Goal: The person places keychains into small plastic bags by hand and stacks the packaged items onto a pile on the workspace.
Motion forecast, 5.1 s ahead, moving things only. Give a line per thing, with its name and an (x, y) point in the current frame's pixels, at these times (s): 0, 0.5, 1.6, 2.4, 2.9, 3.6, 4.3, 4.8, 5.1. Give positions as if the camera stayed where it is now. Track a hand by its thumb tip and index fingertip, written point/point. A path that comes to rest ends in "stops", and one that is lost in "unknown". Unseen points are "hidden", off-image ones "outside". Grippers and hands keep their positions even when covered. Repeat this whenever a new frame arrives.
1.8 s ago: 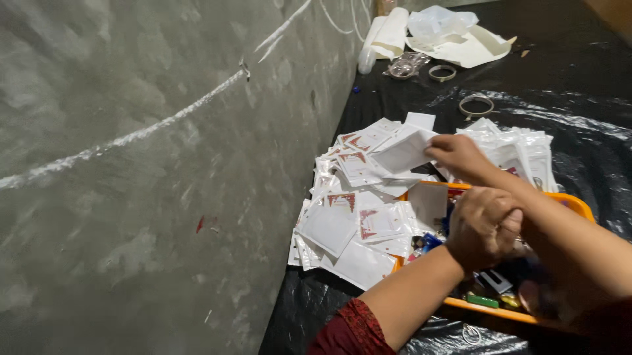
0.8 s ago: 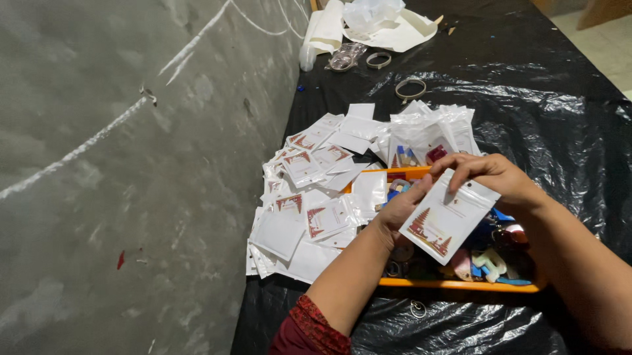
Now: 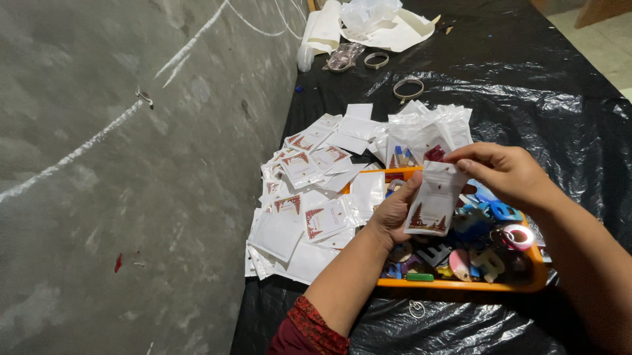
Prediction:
white printed zip pouch: (436, 199) (436, 201) (403, 176) (394, 177) (375, 172) stops
black letter keychain: hidden hidden hidden hidden (413, 189) (384, 152) (376, 179) (375, 178) (380, 178)
left hand: (419, 173)/(454, 179) (432, 186)/(458, 171) (387, 156)/(418, 157) (377, 156)/(411, 154) (355, 154)/(387, 148) (349, 155)/(377, 149) (351, 151)/(377, 151) (353, 149)/(373, 154) (353, 150)/(375, 163)
right hand: (460, 165)/(446, 161) (457, 173)/(460, 182) (473, 169)/(465, 168) (416, 218)/(412, 198) (418, 183)/(406, 178) (394, 161)/(386, 147) (385, 169)/(373, 158) (383, 167)/(370, 162) (379, 168)/(371, 164)

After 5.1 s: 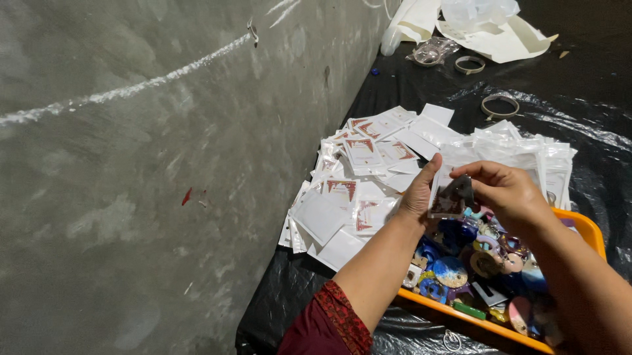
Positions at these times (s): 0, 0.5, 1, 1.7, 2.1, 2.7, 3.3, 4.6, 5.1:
white printed zip pouch: (450, 182) (454, 187) (460, 195) (478, 198) (480, 202) (479, 203) (477, 197) (490, 214) (489, 220)
black letter keychain: (459, 192) (466, 197) (508, 194) (511, 197) (517, 197) (520, 196) (517, 192) (531, 191) (517, 212)
left hand: (441, 154)/(457, 175) (449, 157)/(470, 166) (457, 166)/(493, 172) (480, 177)/(502, 178) (494, 183)/(498, 185) (487, 186)/(487, 183) (483, 174)/(486, 178) (494, 202)/(501, 198) (498, 209)/(510, 203)
right hand: (462, 182)/(453, 175) (479, 191)/(463, 181) (517, 207)/(515, 185) (522, 200)/(518, 183) (521, 200)/(517, 185) (514, 197)/(517, 180) (522, 196)/(524, 180) (540, 202)/(542, 184) (529, 222)/(515, 206)

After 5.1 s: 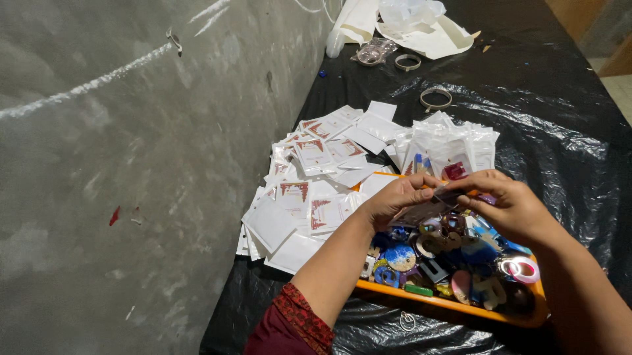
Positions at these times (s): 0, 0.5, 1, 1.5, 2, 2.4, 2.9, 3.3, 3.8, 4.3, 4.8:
black letter keychain: (449, 195) (435, 203) (442, 202) (441, 206) (442, 206) (442, 209) (439, 201) (427, 216) (427, 219) (426, 221) (433, 213)
left hand: (432, 194)/(443, 188) (431, 185)/(439, 191) (437, 200)/(445, 202) (436, 197)/(443, 202) (437, 197)/(445, 195) (437, 198)/(444, 200) (434, 192)/(440, 194) (434, 189)/(443, 203) (434, 188)/(443, 201) (436, 187)/(442, 204) (441, 198)/(445, 196)
right hand: (460, 203)/(447, 189) (445, 210)/(439, 195) (451, 199)/(452, 189) (451, 197)/(449, 185) (455, 193)/(465, 199) (462, 217)/(462, 210) (457, 200)/(453, 196) (444, 207)/(437, 202) (445, 213)/(437, 202) (442, 210)/(446, 215) (452, 193)/(453, 179)

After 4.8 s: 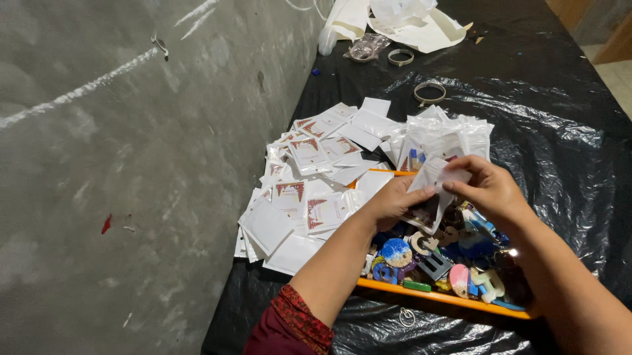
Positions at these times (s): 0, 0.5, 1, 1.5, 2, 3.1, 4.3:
white printed zip pouch: (432, 195) (434, 200) (427, 199) (421, 184) (500, 138) (471, 153) (471, 153)
black letter keychain: (427, 207) (435, 211) (425, 209) (422, 193) (497, 149) (467, 166) (467, 166)
white printed zip pouch: (309, 155) (309, 155) (309, 155) (309, 155) (309, 155) (309, 155) (365, 180)
left hand: (434, 192)/(438, 190) (435, 182)/(437, 174) (422, 169)/(417, 188) (397, 159)/(405, 168) (384, 159)/(411, 166) (406, 166)/(416, 178) (379, 154)/(404, 167)
right hand: (445, 187)/(445, 172) (442, 184)/(441, 177) (446, 176)/(444, 184) (426, 196)/(423, 190) (508, 158)/(514, 147) (473, 165)/(473, 161) (384, 168)/(373, 166)

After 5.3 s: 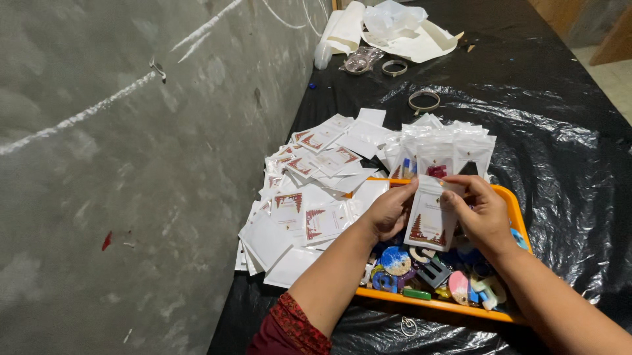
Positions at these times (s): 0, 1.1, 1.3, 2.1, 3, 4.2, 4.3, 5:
white printed zip pouch: (433, 213) (419, 213) (415, 207) (402, 193) (413, 201) stops
purple and blue keychain: hidden hidden hidden (445, 209) (449, 200) (448, 195) stops
left hand: (419, 179)/(434, 187) (424, 186)/(438, 186) (409, 174)/(442, 178) (391, 161)/(421, 167) (409, 170)/(436, 175) (408, 172)/(432, 171) stops
right hand: (446, 192)/(446, 177) (444, 200)/(449, 201) (465, 189)/(469, 168) (441, 215)/(447, 206) (446, 199)/(447, 183) (445, 204)/(450, 167) (444, 205)/(449, 170) (456, 192)/(451, 188)

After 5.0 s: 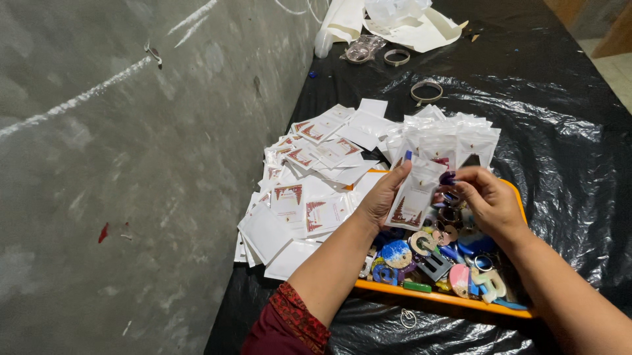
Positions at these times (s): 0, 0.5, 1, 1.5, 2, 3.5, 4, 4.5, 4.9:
purple and blue keychain: (449, 183) (455, 187) (467, 190) (465, 186) (467, 195) (457, 191) stops
left hand: (411, 163)/(432, 163) (404, 158)/(437, 168) (424, 174)/(452, 182) (421, 171)/(448, 178) (418, 171)/(450, 181) (404, 160)/(444, 174) (407, 159)/(439, 169) (410, 161)/(442, 173) (406, 158)/(440, 173)
right hand: (458, 184)/(453, 180) (461, 184)/(454, 174) (472, 175)/(464, 173) (470, 176)/(456, 168) (469, 180)/(456, 176) (462, 184)/(464, 186) (470, 181)/(468, 173) (465, 185)/(460, 168) (462, 195)/(451, 179)

